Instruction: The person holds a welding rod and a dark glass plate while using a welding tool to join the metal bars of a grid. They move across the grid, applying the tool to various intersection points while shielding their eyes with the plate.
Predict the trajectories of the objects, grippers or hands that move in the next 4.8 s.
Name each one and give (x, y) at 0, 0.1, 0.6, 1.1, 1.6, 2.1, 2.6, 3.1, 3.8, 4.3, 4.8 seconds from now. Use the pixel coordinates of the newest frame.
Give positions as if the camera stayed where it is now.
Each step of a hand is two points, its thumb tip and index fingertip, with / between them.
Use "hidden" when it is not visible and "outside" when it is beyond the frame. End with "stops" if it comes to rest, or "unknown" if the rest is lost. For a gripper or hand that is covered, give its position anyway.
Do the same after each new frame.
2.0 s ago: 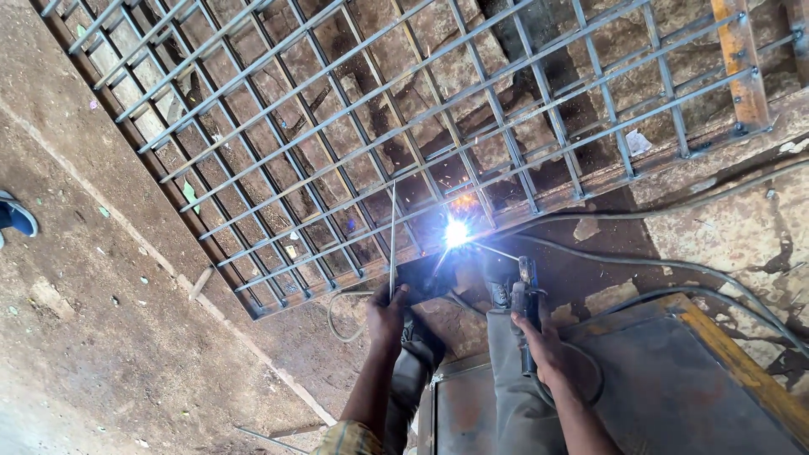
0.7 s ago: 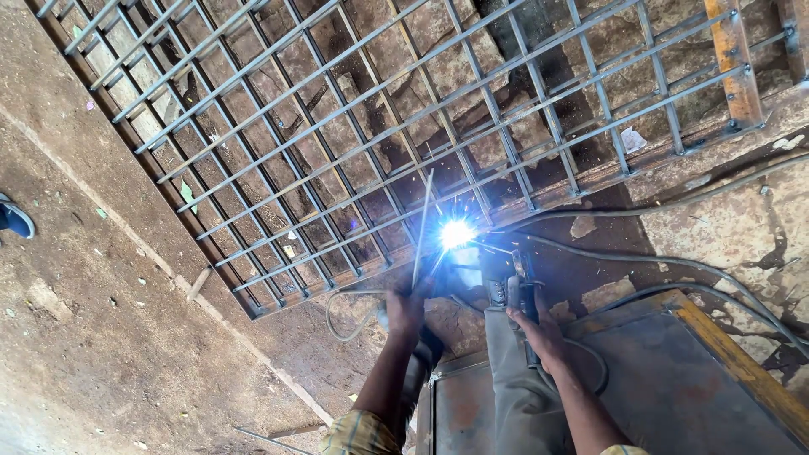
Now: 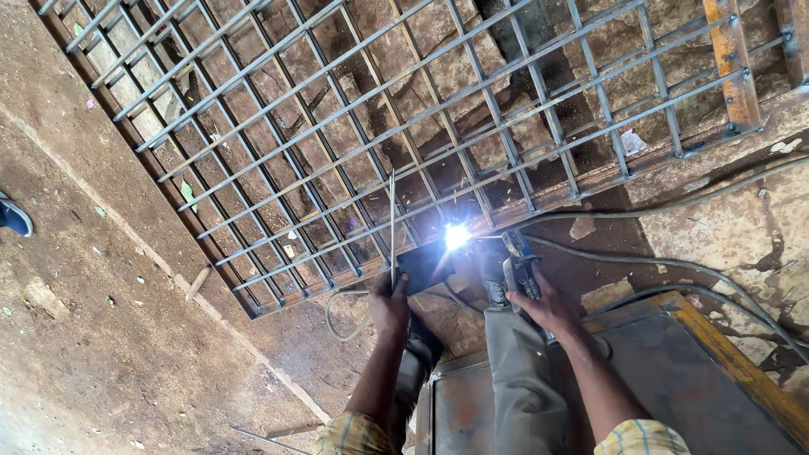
dark glass plate: (425, 267) (425, 267) (425, 269) (425, 272) (427, 272) (452, 280) (453, 272) (447, 273) (481, 270) (504, 276) (486, 276)
bunch of spare welding rods: (393, 227) (394, 228) (396, 232) (396, 234) (398, 233) (424, 240) (422, 228) (414, 227) (451, 222) (474, 231) (452, 230)
welding electrode holder with cable: (523, 270) (523, 269) (523, 261) (515, 247) (521, 252) (518, 258) (542, 292) (560, 300) (560, 293) stops
clamped welding electrode: (485, 238) (485, 236) (482, 235) (478, 234) (482, 234) (480, 235) (503, 230) (533, 239) stops
left hand: (406, 276)/(403, 270) (406, 276)/(404, 270) (408, 279)/(404, 272) (407, 282)/(403, 274) (407, 280)/(404, 274) (430, 287)/(429, 277) (430, 279)/(428, 272) (424, 280)/(420, 273) (458, 278)/(456, 268) (481, 285)/(478, 276) (463, 284)/(463, 279)
right hand: (509, 294)/(537, 260) (510, 295)/(538, 259) (511, 282)/(534, 248) (503, 264)/(524, 234) (506, 264)/(511, 244) (502, 264)/(506, 247) (529, 298)/(539, 304) (557, 302)/(569, 295) (549, 300)/(563, 284) stops

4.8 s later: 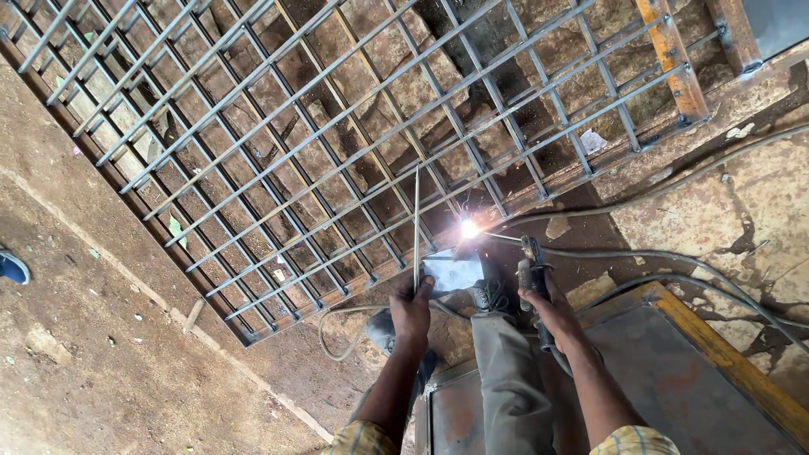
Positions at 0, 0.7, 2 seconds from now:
dark glass plate: (453, 272) (462, 275) (440, 290)
bunch of spare welding rods: (417, 230) (428, 236) (403, 254)
welding electrode holder with cable: (533, 281) (529, 276) (514, 238)
left hand: (431, 281)/(431, 277) (436, 287)/(436, 281) (420, 301)/(419, 296)
right hand: (522, 292)/(536, 273) (517, 291)/(545, 263) (504, 259)/(520, 230)

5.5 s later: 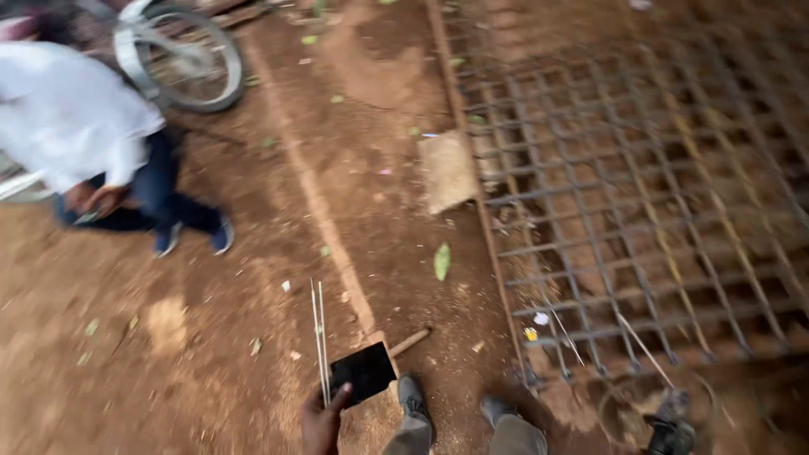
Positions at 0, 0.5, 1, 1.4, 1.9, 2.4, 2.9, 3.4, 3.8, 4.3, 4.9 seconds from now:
dark glass plate: (362, 374) (484, 320) (517, 318) (520, 313) (521, 325) (530, 335) (543, 351) (544, 347) (512, 329) (532, 340) (554, 354)
bunch of spare welding rods: (320, 341) (464, 264) (508, 256) (516, 258) (518, 275) (524, 285) (537, 298) (536, 296) (499, 281) (523, 291) (548, 302)
welding electrode holder with cable: hidden outside (543, 429) (541, 417) (545, 412) (556, 404) (557, 391) (559, 386) (563, 383) (559, 385) (567, 391)
clamped welding electrode: hidden (569, 389) (550, 360) (551, 352) (552, 348) (556, 346) (553, 340) (551, 335) (558, 333) stops
left hand: (350, 387)/(342, 384) (462, 327)/(460, 322) (497, 312)/(494, 304) (501, 308)/(498, 301) (504, 319)/(502, 316) (513, 329)/(512, 323) (524, 342)/(524, 343) (527, 340)/(527, 336) (496, 326)/(494, 318) (512, 334)/(511, 330) (533, 343)/(532, 340)

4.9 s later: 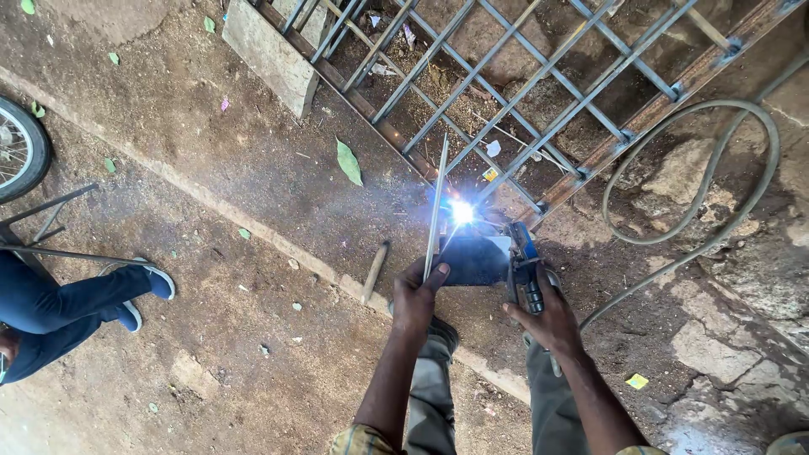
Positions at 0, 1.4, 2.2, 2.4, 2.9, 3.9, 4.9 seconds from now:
dark glass plate: (475, 260) (392, 228) (440, 235) (441, 234) (443, 232) (446, 235) (268, 282)
bunch of spare welding rods: (436, 209) (334, 195) (396, 189) (395, 189) (398, 187) (401, 188) (192, 240)
welding electrode holder with cable: (526, 268) (497, 264) (490, 242) (489, 240) (489, 238) (499, 230) (399, 308)
clamped welding electrode: (488, 221) (471, 208) (460, 199) (456, 196) (456, 192) (463, 191) (418, 210)
left hand: (445, 267)/(446, 259) (369, 249)/(365, 239) (413, 249)/(415, 244) (413, 247)/(416, 241) (416, 243)/(419, 236) (419, 247)/(421, 239) (237, 303)/(241, 293)
right hand: (506, 308)/(544, 260) (484, 271)/(496, 247) (471, 280)/(505, 232) (471, 282)/(508, 231) (471, 283)/(505, 229) (478, 266)/(511, 219) (416, 303)/(415, 288)

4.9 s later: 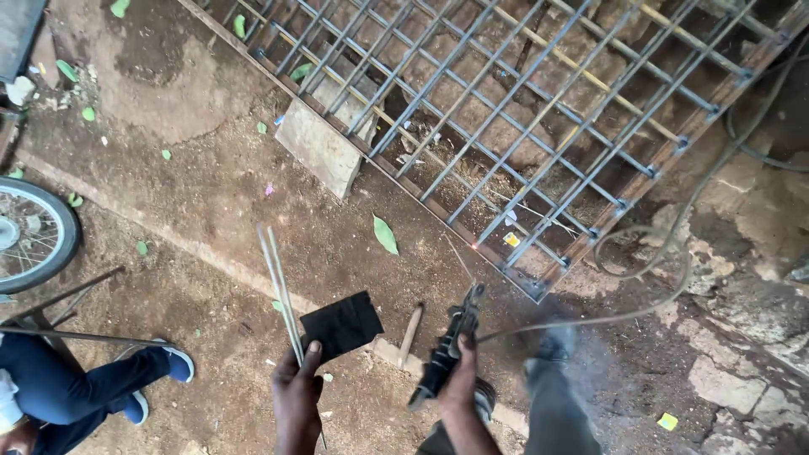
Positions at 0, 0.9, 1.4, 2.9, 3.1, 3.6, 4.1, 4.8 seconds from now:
dark glass plate: (341, 326) (409, 225) (412, 229) (437, 248) (448, 253) (432, 249) (410, 243) (437, 250)
bunch of spare welding rods: (281, 293) (379, 178) (387, 180) (416, 203) (430, 209) (410, 203) (383, 205) (415, 208)
welding electrode holder with cable: (450, 344) (496, 299) (492, 297) (495, 278) stops
clamped welding electrode: (459, 258) (478, 245) (476, 240) (472, 235) (468, 235) (464, 235) (464, 233) (469, 238)
left hand: (319, 345)/(318, 337) (385, 233)/(385, 227) (386, 232)/(388, 228) (413, 250)/(413, 247) (424, 255)/(425, 250) (411, 253)/(412, 254) (388, 248)/(390, 245) (414, 253)/(414, 249)
right hand: (466, 337)/(460, 326) (489, 293)/(492, 288) (489, 286)/(489, 292) (475, 293)/(492, 275) (470, 305)/(502, 269) (467, 312)/(499, 267) (469, 313)/(501, 268) (469, 311)/(506, 272)

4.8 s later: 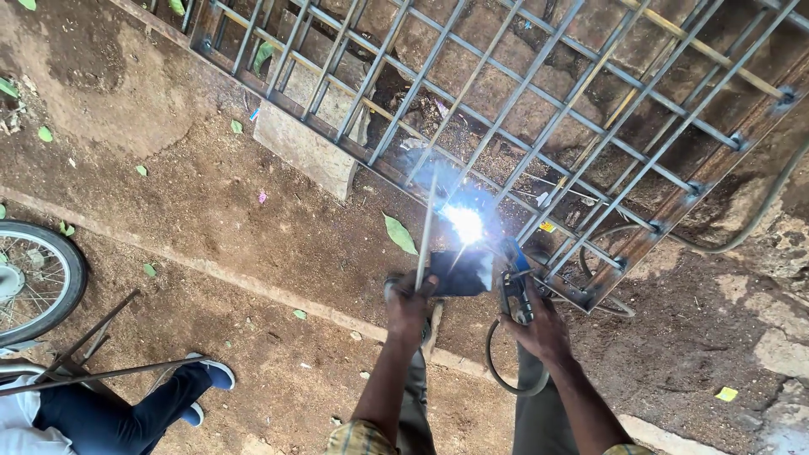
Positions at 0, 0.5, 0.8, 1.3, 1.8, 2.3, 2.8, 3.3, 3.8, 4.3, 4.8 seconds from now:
dark glass plate: (460, 272) (480, 273) (478, 274) (427, 266) (407, 267) (423, 242) (413, 232) (440, 247) (434, 235) (470, 226) (480, 227)
bunch of spare welding rods: (427, 227) (449, 227) (448, 228) (383, 231) (346, 248) (363, 228) (343, 236) (356, 251) (381, 223) (422, 199) (432, 197)
welding electrode holder with cable: (516, 283) (518, 283) (521, 285) (524, 304) (526, 300) (530, 278) (595, 209) (548, 214) (527, 234) (518, 244) (514, 233)
clamped welding electrode: (488, 241) (490, 240) (492, 240) (506, 243) (499, 233) (505, 210) (508, 186) (512, 160) (478, 183) (479, 193) (473, 182)
left hand: (435, 280)/(433, 274) (454, 279)/(454, 273) (453, 280)/(454, 274) (407, 279)/(405, 275) (390, 289)/(385, 281) (408, 265)/(401, 255) (402, 259)/(392, 250) (426, 279)/(412, 267) (424, 257)/(412, 245) (450, 245)/(445, 233) (458, 243)/(453, 230)
right hand: (500, 323)/(533, 274) (502, 318)/(536, 275) (503, 316)/(535, 273) (506, 316)/(518, 288) (516, 317)/(536, 284) (518, 305)/(543, 267) (589, 237)/(587, 186) (551, 222)/(545, 186) (526, 248)/(527, 207) (513, 255)/(516, 212) (508, 254)/(517, 210)

